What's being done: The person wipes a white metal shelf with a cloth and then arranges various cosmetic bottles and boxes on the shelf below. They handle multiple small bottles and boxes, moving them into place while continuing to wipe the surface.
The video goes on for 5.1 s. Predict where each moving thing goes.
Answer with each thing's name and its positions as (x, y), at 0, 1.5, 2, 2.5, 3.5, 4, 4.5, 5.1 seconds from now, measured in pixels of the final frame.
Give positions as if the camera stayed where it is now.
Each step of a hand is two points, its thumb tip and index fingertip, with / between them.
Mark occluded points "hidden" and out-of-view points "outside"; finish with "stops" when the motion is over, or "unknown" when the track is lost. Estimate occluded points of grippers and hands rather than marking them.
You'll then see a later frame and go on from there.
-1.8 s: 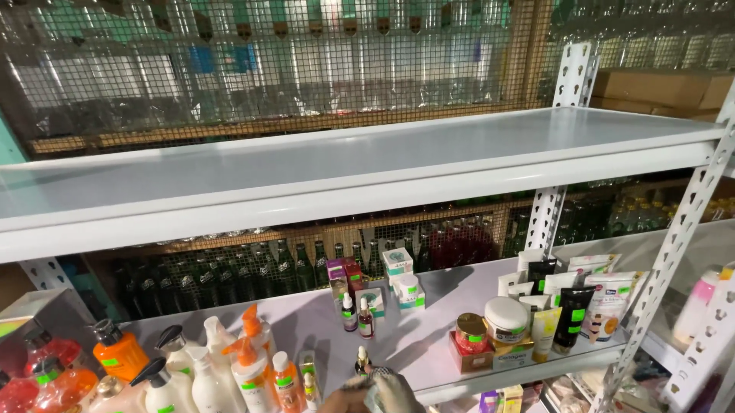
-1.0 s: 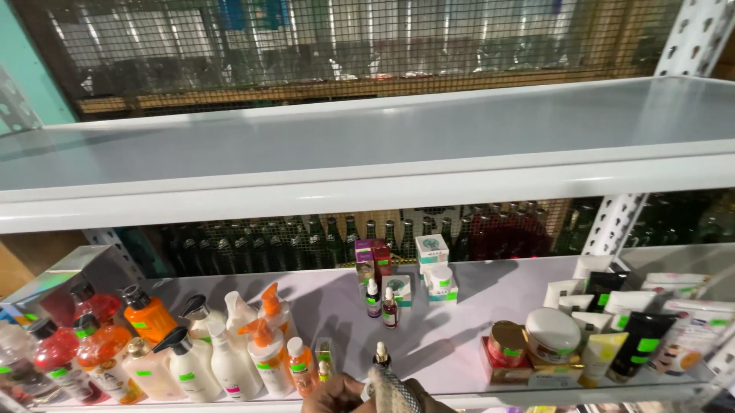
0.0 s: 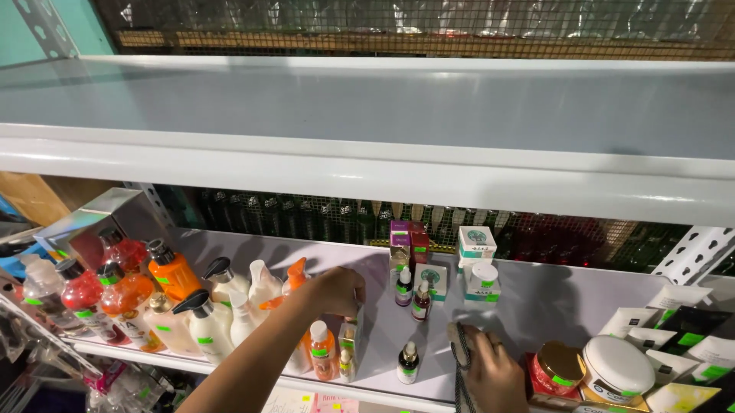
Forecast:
beige knitted cloth: (459, 350) (465, 356) (457, 356) (442, 366) (474, 361) (495, 368) stops
dark dropper bottle with gold collar: (408, 364) (408, 364) (413, 370) (410, 369) (400, 365) (398, 371) (378, 360) (375, 362)
left hand: (350, 315)/(359, 303) (380, 303)/(361, 302) (424, 397)/(402, 343) (422, 375)/(396, 339) (418, 378)/(390, 336) (404, 392)/(375, 345) outside/(354, 395) outside/(355, 389)
right hand: (479, 352)/(472, 327) (480, 350)/(475, 327) (438, 363)/(436, 345) (425, 363)/(418, 345) (476, 344)/(480, 334) (407, 381)/(402, 356) (376, 379)/(382, 357) (373, 379)/(379, 356)

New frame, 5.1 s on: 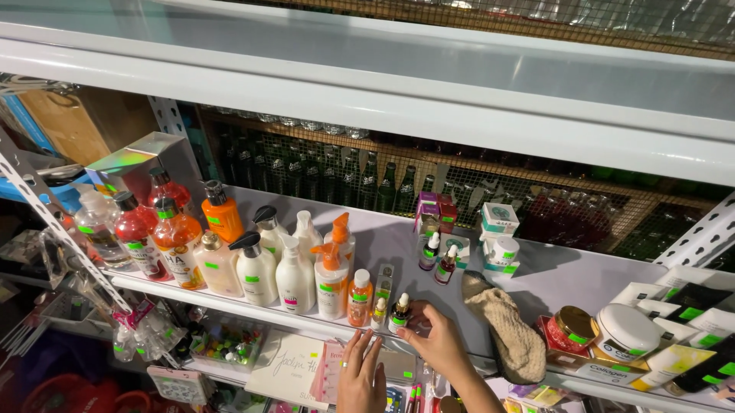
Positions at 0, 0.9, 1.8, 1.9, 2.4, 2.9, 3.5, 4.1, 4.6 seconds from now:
beige knitted cloth: (508, 330) (508, 330) (508, 330) (494, 304) (495, 302) (491, 302) (489, 310) (475, 320) (458, 324)
left hand: (378, 368)/(379, 339) (376, 370)/(379, 342) (416, 282)/(422, 259) (428, 238)/(432, 221) (418, 222)/(421, 218) (417, 222)/(416, 218) (440, 249)/(431, 222) (485, 345)/(465, 298) (429, 311)/(427, 308)
right hand: (397, 330)/(403, 311) (398, 330)/(405, 312) (461, 316)/(465, 299) (480, 318)/(483, 302) (485, 325)/(486, 313) (486, 327)/(488, 308) (506, 318)/(507, 293) (498, 336)/(481, 299) (467, 336)/(466, 310)

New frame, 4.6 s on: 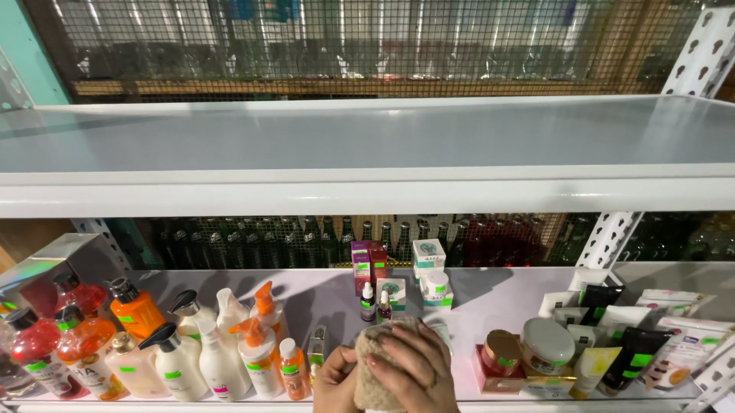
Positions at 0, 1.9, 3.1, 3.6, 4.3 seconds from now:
beige knitted cloth: (381, 369) hidden (448, 353) stops
shiny gold box: hidden (343, 361) (356, 331) (351, 337) (349, 336)
left hand: (367, 360)/(365, 357) (318, 333)/(318, 316) outside outside/(352, 410) outside/(358, 396)

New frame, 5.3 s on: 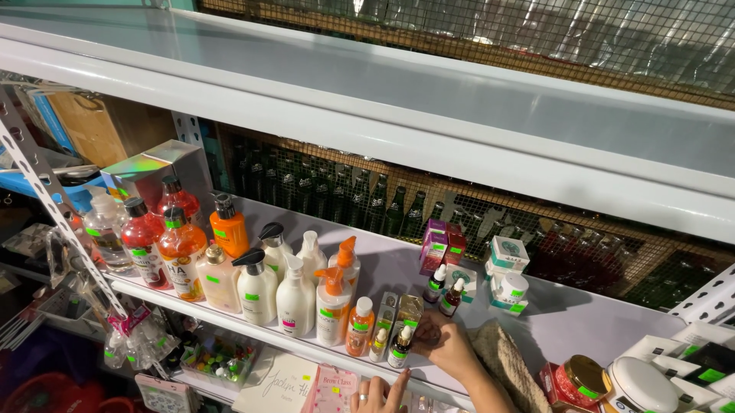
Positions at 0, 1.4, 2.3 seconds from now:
beige knitted cloth: (505, 363) (505, 363) (476, 348)
left hand: (400, 411)/(405, 367) (404, 411)/(403, 366) (456, 292)/(461, 270)
right hand: (405, 345)/(410, 322) (404, 348)/(411, 324) (478, 359)/(481, 339)

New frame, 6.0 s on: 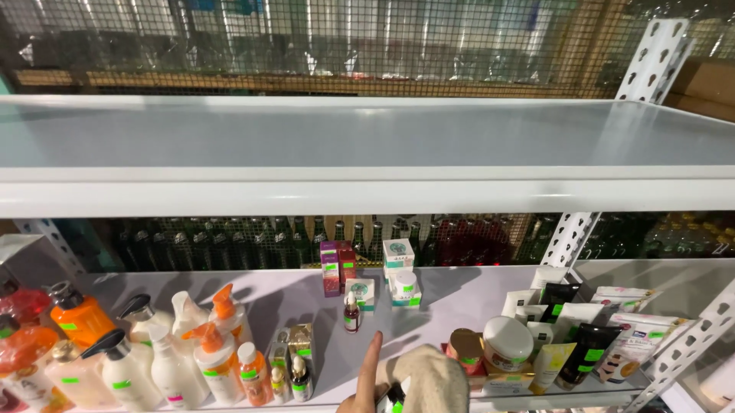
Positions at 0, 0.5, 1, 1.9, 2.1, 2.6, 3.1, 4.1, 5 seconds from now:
beige knitted cloth: hidden (421, 397) (405, 335) (413, 343) stops
purple dropper bottle with white cap: hidden outside (344, 394) (344, 373) stops

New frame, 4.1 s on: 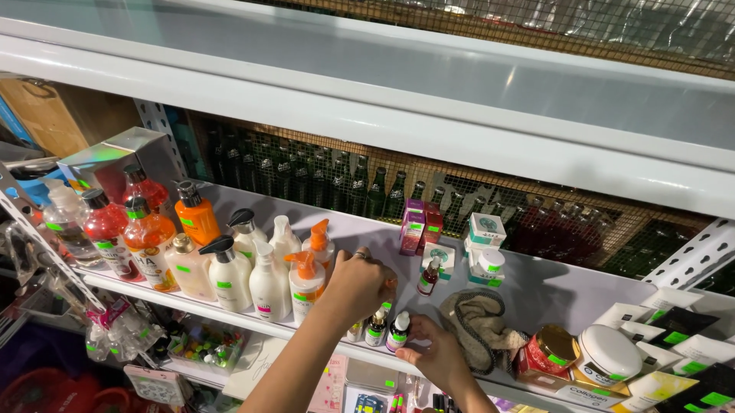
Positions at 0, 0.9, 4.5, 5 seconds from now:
beige knitted cloth: (480, 327) (480, 327) (550, 367) (476, 350)
purple box: (412, 232) (412, 232) hidden (430, 337)
right hand: (396, 352)/(403, 323) (396, 355)/(402, 321) (571, 349)/(553, 340) (473, 308)/(482, 307)

